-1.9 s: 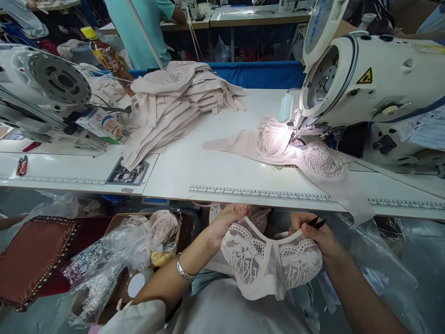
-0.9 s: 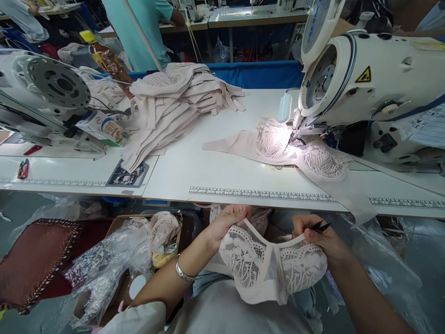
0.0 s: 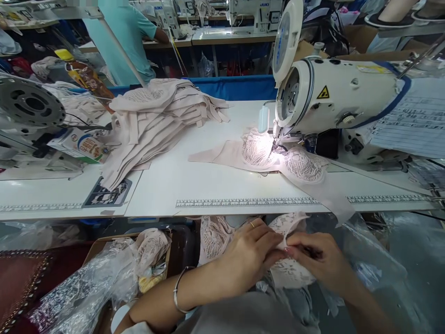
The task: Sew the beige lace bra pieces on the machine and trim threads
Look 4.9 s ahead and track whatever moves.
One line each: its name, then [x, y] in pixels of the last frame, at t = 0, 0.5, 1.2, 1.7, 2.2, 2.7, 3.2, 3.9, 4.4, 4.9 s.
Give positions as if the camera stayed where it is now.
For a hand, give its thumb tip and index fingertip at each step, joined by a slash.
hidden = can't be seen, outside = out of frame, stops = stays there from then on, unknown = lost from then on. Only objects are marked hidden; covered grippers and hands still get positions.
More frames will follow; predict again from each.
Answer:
beige lace bra piece: [289, 260] [278, 257] [268, 241] [269, 245] [288, 256] [290, 249] [290, 247] [289, 250] [289, 245] [289, 245]
black thread snips: [311, 251] [309, 256] [319, 240] [348, 242] [307, 247] [320, 242] [330, 236] [319, 231] [311, 225] [314, 222]
left hand: [287, 259]/[286, 243] [265, 238]/[262, 241] [243, 222]/[244, 223] [249, 230]/[245, 229] [291, 244]/[280, 253] [286, 237]/[277, 245] [283, 239]/[276, 248] [295, 232]/[288, 238] [304, 225]/[290, 233] [301, 227]/[287, 222]
right hand: [286, 245]/[291, 260] [291, 251]/[302, 263] [303, 232]/[304, 234] [321, 241]/[325, 247] [287, 244]/[293, 241] [301, 240]/[305, 244] [307, 228]/[322, 241] [297, 226]/[303, 229] [314, 217]/[296, 227] [294, 221]/[297, 230]

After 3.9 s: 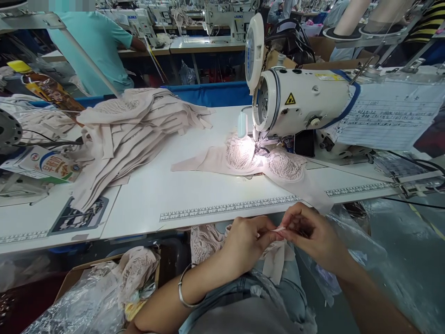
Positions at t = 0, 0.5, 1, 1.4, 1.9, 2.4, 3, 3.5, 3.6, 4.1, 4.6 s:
beige lace bra piece: [275, 250] [274, 246] [274, 245] [274, 245] [274, 246] [275, 249] [265, 241] [254, 236] [256, 235] [248, 233] [261, 239]
black thread snips: [300, 228] [293, 223] [296, 220] [296, 220] [282, 225] [289, 223] [357, 224] [334, 211] [330, 210] [323, 213] [349, 219]
left hand: [279, 232]/[274, 239] [285, 224]/[275, 234] [283, 227]/[272, 223] [282, 226]/[276, 232] [277, 230]/[276, 236] [275, 229]/[270, 225] [233, 232]/[233, 229] [229, 231]/[226, 225] [227, 230]/[224, 225] [223, 221]/[219, 220] [234, 231]/[229, 224]
right hand: [280, 226]/[287, 228] [294, 215]/[281, 227] [278, 222]/[282, 230] [289, 217]/[284, 226] [276, 222]/[276, 226] [276, 218]/[281, 229] [331, 219]/[329, 222] [313, 209]/[312, 214] [305, 213]/[306, 213] [296, 211]/[300, 215] [320, 222]/[324, 228]

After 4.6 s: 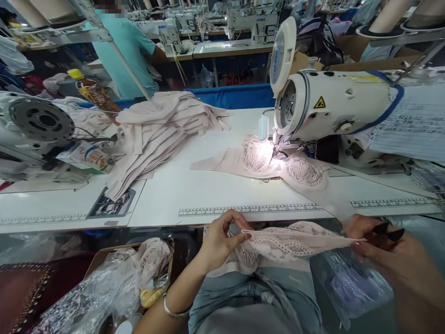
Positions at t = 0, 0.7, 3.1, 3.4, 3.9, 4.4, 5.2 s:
beige lace bra piece: [282, 245] [303, 252] [267, 263] [254, 253] [243, 220] stops
black thread snips: [385, 235] [324, 243] hidden [283, 243] [307, 163] [312, 158] [294, 170]
left hand: [252, 233]/[246, 226] [304, 248]/[303, 248] [231, 260]/[221, 266] [228, 242]/[228, 244] [269, 177]/[272, 178] [265, 179]/[269, 179] [263, 173]/[272, 167]
right hand: [348, 235]/[352, 241] [302, 241]/[307, 251] unknown

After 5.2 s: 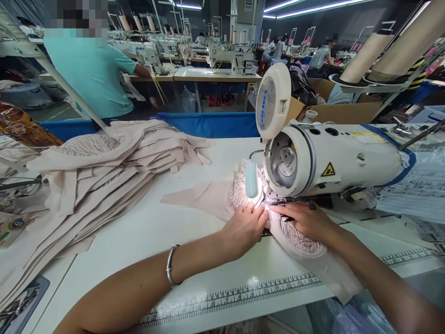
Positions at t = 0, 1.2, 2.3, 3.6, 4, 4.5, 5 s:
black thread snips: [288, 218] [284, 219] [286, 207] [282, 222] [281, 223] stops
beige lace bra piece: [268, 215] [265, 212] [269, 215] [263, 219] [258, 217] stops
left hand: [253, 225]/[263, 216] [248, 210]/[258, 210] [266, 232]/[267, 215] [254, 218]/[264, 209] [252, 206]/[262, 206] [263, 228]/[261, 232] [264, 220]/[263, 222]
right hand: [295, 215]/[268, 208] [290, 219]/[271, 211] [277, 208]/[279, 204] [289, 217]/[269, 208] [292, 219]/[268, 208] [286, 215]/[272, 219] [291, 217]/[267, 217]

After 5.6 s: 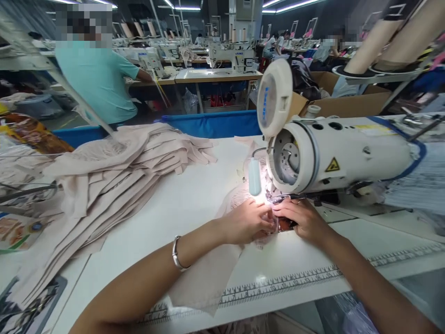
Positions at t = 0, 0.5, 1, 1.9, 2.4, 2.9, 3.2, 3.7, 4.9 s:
black thread snips: [285, 224] [287, 223] [288, 223] [293, 224] [292, 224] [292, 225] [293, 227] [298, 227] [289, 219]
beige lace bra piece: [254, 206] [256, 204] [257, 203] [254, 202] [253, 199] [252, 196] [250, 193] [247, 191] [231, 182]
left hand: [270, 236]/[275, 230] [276, 239]/[267, 236] [274, 235]/[279, 243] [268, 216]/[270, 218] [265, 214]/[265, 215] [266, 224]/[263, 211] [268, 219]/[263, 206] [264, 224]/[272, 220] [246, 196]/[245, 186]
right hand: [294, 214]/[274, 216] [286, 214]/[273, 215] [293, 216]/[273, 215] [295, 215]/[274, 213] [290, 214]/[273, 213] [296, 216]/[276, 215] [291, 214]/[276, 215] [293, 214]/[279, 218] [293, 219]/[288, 219]

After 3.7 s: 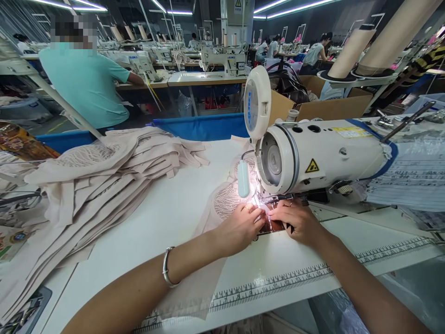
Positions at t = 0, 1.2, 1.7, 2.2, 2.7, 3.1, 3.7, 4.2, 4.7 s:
black thread snips: [289, 227] [280, 220] [278, 237] [275, 261] [271, 296] [266, 268] [252, 261] [242, 279] [253, 273]
beige lace bra piece: [236, 193] [226, 182] stops
beige lace bra piece: [85, 159] [85, 159] [75, 160] hidden [266, 316] [247, 333] outside [235, 287] [233, 264]
left hand: [255, 226]/[264, 220] [238, 198]/[238, 188] [77, 179]/[79, 174] unknown

